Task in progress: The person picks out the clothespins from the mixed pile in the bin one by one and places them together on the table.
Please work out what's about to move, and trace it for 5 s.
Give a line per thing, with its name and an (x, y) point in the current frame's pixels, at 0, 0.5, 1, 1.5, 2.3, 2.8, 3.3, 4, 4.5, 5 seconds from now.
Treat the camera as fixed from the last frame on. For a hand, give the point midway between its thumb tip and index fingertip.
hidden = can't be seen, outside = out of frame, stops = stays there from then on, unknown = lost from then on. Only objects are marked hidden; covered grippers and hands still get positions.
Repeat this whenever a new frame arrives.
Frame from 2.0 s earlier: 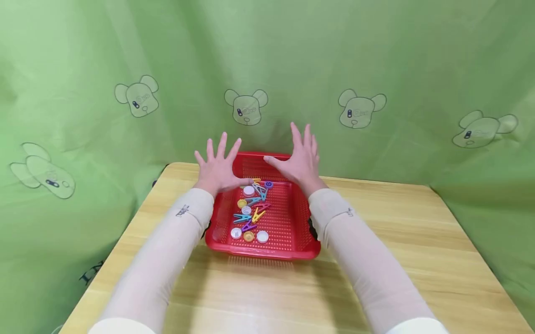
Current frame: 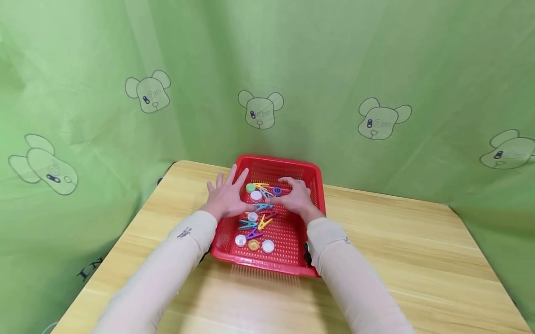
light blue clothespin: (271, 196) (271, 196) (271, 196) (271, 196) (270, 199) (270, 199) (271, 199) (277, 192) (278, 189) (280, 187)
right hand: (287, 190) (284, 197) (287, 197) (287, 200) (284, 201) (285, 202) (285, 201) (291, 193) (293, 190) (295, 189)

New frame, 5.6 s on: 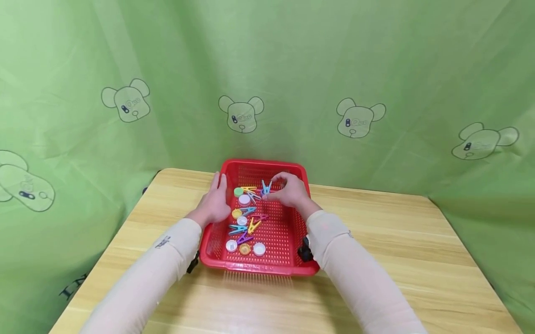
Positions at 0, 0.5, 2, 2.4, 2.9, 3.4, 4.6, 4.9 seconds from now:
light blue clothespin: (266, 187) (271, 183) (313, 178) (319, 183) (326, 192) (330, 200) stops
right hand: (282, 188) (285, 184) (326, 180) (333, 186) (340, 195) (343, 202) stops

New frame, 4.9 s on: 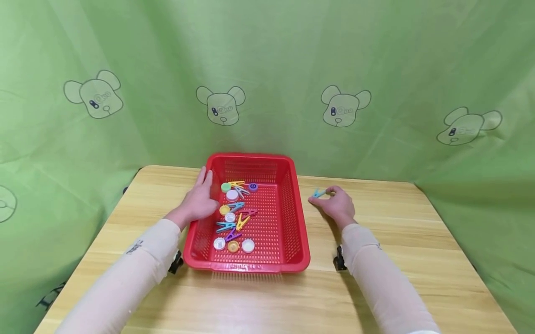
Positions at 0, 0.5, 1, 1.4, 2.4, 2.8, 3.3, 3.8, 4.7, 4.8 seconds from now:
right hand: (330, 196) (332, 192) (327, 192) (330, 195) (338, 200) (339, 197) (336, 199) (335, 198) (333, 173) (330, 170)

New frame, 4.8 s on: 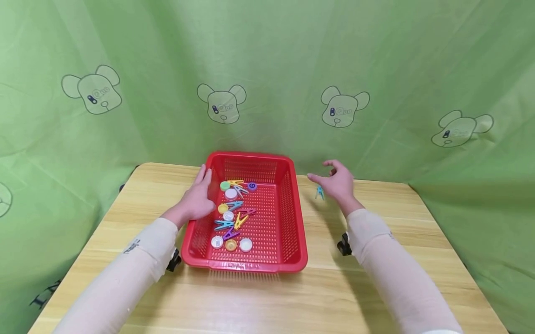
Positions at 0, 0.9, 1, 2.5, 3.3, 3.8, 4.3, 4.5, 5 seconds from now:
right hand: (328, 170) (291, 152) (286, 152) (255, 167) (252, 181) (251, 187) (251, 190) stops

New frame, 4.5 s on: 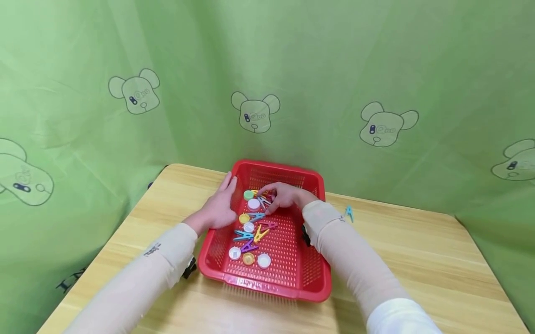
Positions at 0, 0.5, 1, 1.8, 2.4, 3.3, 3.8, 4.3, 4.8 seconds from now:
pale gray clothespin: (263, 201) (264, 202) (264, 202) (263, 204) (260, 204) (265, 199) (271, 192) (279, 185) (295, 180)
right hand: (274, 202) (275, 203) (275, 204) (275, 207) (272, 207) (277, 201) (281, 194) (291, 188) (307, 184)

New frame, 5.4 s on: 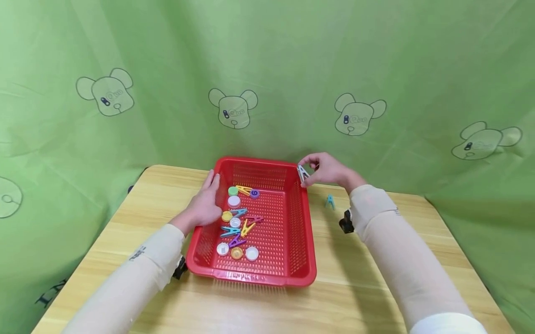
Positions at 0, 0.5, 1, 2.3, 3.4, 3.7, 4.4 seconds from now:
pale gray clothespin: (303, 173) (319, 175) (330, 181) (347, 197) (345, 201) stops
right hand: (313, 177) (329, 178) (340, 184) (355, 199) (353, 204) stops

